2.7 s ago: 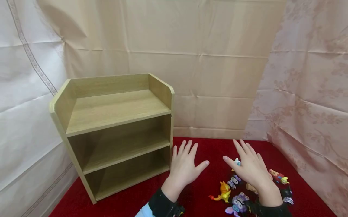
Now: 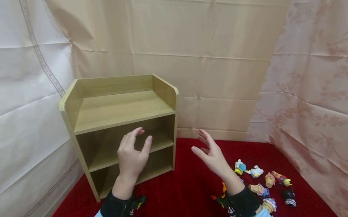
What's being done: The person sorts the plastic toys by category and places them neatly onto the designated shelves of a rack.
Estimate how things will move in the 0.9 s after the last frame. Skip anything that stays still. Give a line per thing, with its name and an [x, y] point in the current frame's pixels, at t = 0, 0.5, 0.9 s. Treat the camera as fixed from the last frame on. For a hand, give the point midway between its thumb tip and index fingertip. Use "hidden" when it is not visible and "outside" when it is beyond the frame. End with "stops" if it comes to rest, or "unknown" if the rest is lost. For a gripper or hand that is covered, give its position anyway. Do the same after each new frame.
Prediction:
left hand: [147, 133] [122, 128] [106, 130]
right hand: [196, 139] [188, 134] [184, 131]

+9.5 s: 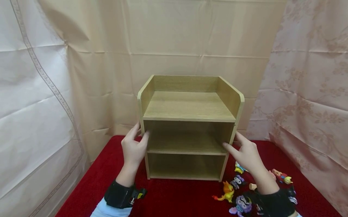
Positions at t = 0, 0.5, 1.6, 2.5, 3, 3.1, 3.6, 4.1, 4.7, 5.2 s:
left hand: [145, 125] [145, 131] stops
right hand: [227, 136] [238, 139] [254, 146] [249, 153] [244, 155] [242, 155] [240, 157] [240, 160] [236, 162] [235, 165]

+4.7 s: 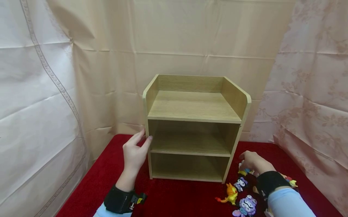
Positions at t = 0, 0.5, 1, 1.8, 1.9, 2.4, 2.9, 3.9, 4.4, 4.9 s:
blue, white and yellow figurine: [244, 170] [244, 170] [244, 170] [246, 160] [246, 160] [246, 158] [246, 154] [246, 151] [240, 152] [228, 152]
right hand: [240, 164] [238, 166] [239, 167] [242, 158] [243, 158] [242, 156] [242, 154] [244, 150] [239, 153] [227, 154]

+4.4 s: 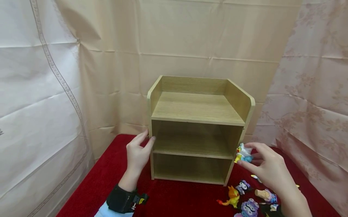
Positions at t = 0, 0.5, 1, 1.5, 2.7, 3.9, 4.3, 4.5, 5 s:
blue, white and yellow figurine: [243, 154] [231, 154] [218, 150] [206, 146] [181, 153] [173, 174] [174, 170] stops
right hand: [241, 155] [229, 155] [216, 152] [204, 147] [178, 153] [170, 175] [172, 170] stops

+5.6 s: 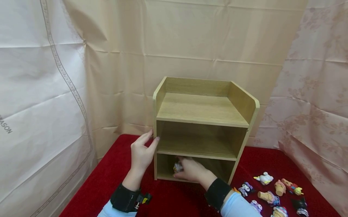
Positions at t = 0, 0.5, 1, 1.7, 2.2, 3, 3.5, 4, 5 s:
blue, white and yellow figurine: [178, 168] [178, 168] [176, 166] [170, 164] stops
right hand: [174, 164] [176, 162] [175, 160] [172, 163] [171, 162] [171, 157] [178, 169] [191, 172] [217, 178]

